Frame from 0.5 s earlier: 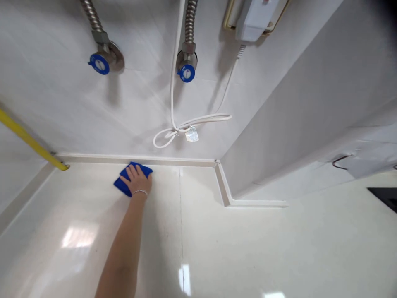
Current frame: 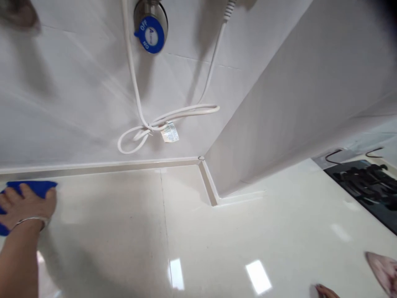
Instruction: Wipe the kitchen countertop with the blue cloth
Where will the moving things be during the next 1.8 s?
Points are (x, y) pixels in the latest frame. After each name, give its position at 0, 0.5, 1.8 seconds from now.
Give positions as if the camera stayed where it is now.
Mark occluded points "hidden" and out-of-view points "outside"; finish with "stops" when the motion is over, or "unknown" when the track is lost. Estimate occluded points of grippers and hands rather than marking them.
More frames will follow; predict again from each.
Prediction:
blue cloth: (24, 204) hidden (202, 294)

